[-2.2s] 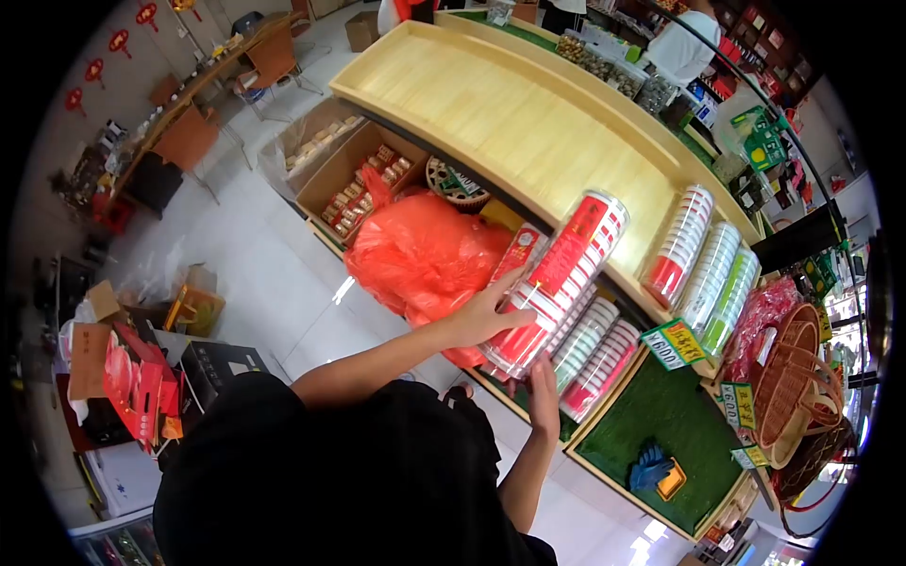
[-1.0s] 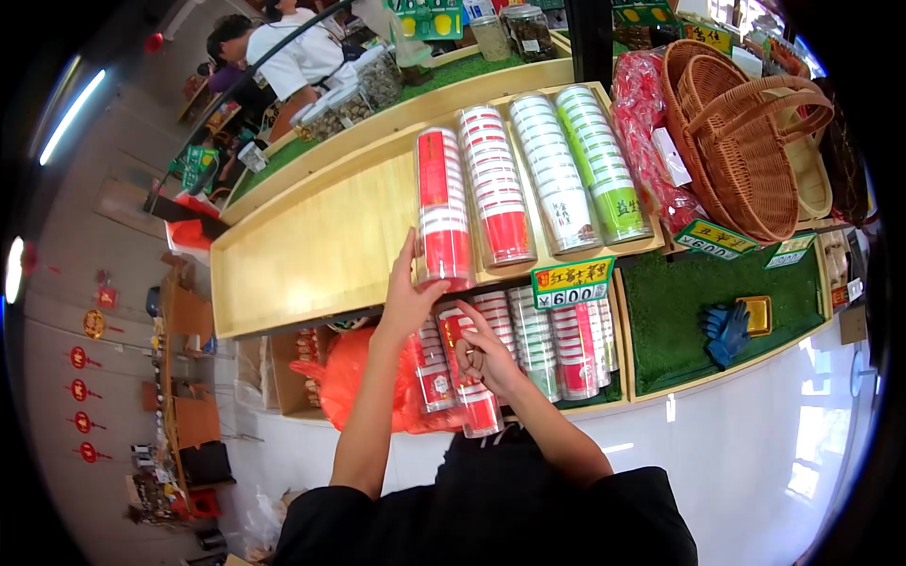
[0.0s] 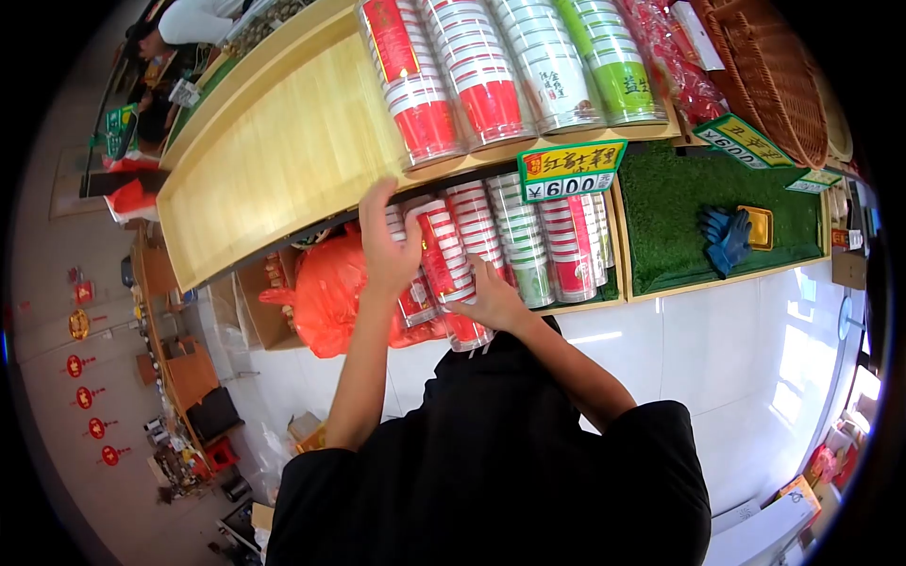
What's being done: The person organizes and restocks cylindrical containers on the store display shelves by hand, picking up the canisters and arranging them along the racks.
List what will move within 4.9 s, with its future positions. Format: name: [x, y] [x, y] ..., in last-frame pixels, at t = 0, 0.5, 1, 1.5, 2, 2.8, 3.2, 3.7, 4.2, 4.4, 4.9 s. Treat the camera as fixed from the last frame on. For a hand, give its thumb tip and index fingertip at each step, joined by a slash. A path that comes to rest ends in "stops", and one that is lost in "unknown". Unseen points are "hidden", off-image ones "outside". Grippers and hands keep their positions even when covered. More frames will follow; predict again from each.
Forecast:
clear canister of red paper cups with red and gold label: [449, 273] [442, 270] [439, 291] [377, 297] [307, 260] [342, 102] [349, 101] stops
left hand: [419, 215]/[392, 182] [458, 339]/[437, 313] [455, 371]/[423, 313] [408, 413]/[373, 333] [339, 386]/[314, 293] [345, 195]/[318, 151] [356, 192]/[325, 150] [362, 186]/[330, 149] [366, 225]/[333, 174] [361, 234]/[333, 178] [390, 304]/[382, 279]
right hand: [450, 308]/[474, 252] [455, 315]/[471, 264] [446, 338]/[471, 287] [403, 374]/[429, 295] [336, 333]/[340, 264] [324, 249]/[328, 218] [185, 504]/[153, 484] outside [438, 420]/[397, 369] [460, 328]/[468, 273] [437, 299]/[447, 262]

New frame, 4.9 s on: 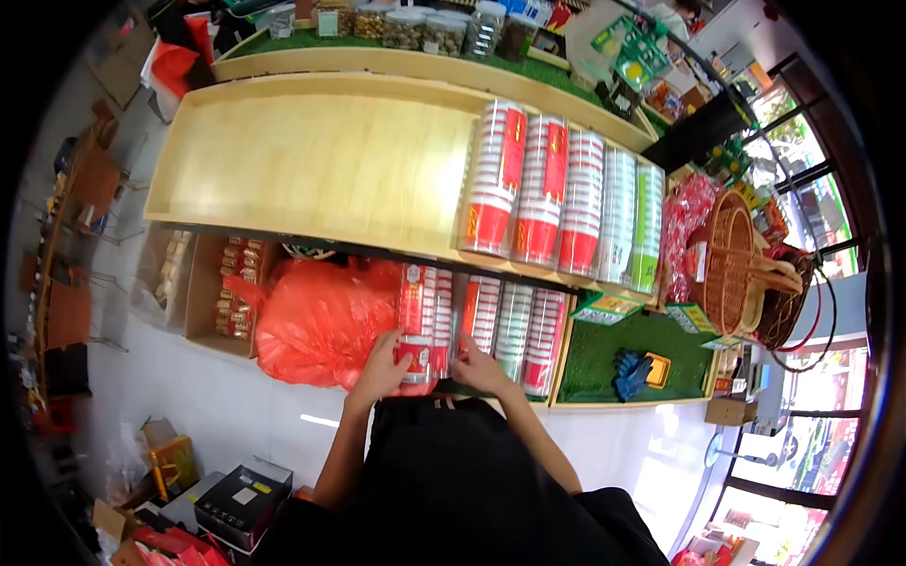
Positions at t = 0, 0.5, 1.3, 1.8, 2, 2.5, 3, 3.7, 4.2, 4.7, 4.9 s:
clear canister of red paper cups with white emblem: [416, 323] [419, 320] [387, 347] [394, 338] [421, 303] [444, 246] [453, 169] [456, 171] [462, 185] stops
left hand: [407, 354]/[402, 328] [407, 345]/[397, 319] [353, 377]/[353, 360] [334, 392]/[352, 351] [357, 389]/[376, 321] [413, 329]/[403, 257] [429, 244]/[421, 186] [425, 231]/[413, 188] [392, 173]/[394, 182] [363, 170]/[366, 164] [374, 187]/[376, 175]
right hand: [450, 363]/[459, 335] [420, 342]/[434, 325] [409, 356]/[410, 347] [430, 346]/[421, 319] [447, 344]/[449, 303] [442, 335]/[473, 282] [467, 254]/[482, 213] [478, 264]/[481, 242] [568, 397]/[573, 393] [561, 379]/[563, 379] [562, 376]/[562, 378]

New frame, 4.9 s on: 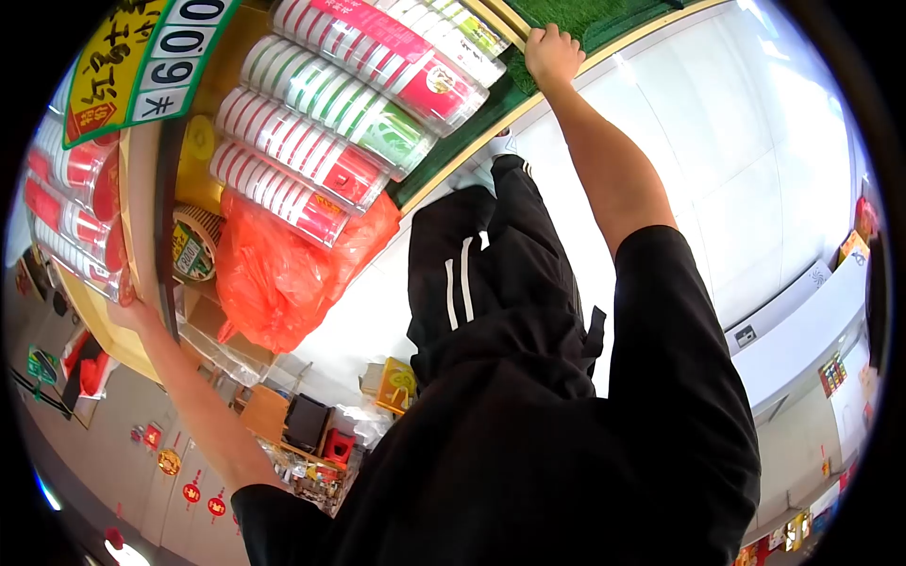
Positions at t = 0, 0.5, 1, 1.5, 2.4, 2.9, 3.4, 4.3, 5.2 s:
left hand: [120, 274]/[116, 262] [119, 279]/[116, 266] [133, 283]/[127, 272] [154, 293]/[148, 283] [167, 295]/[162, 287] [171, 292]/[166, 284] [176, 299]/[171, 292] stops

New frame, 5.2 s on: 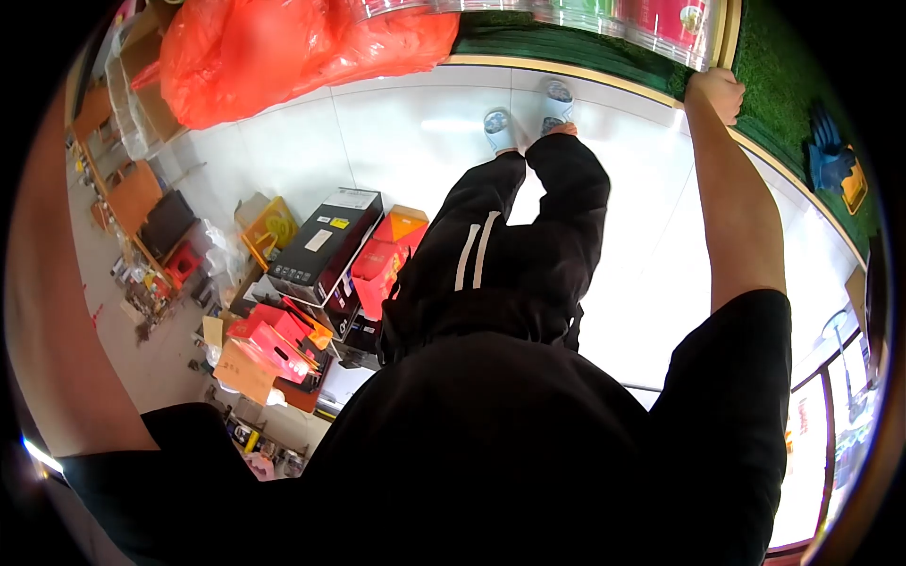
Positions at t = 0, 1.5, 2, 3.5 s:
clear canister of pink paper cups: [670, 25] [670, 25] [670, 25] [655, 10]
right hand: [732, 78]/[729, 82] [731, 78]/[734, 85] [727, 105]/[739, 102] [616, 63]/[598, 37]

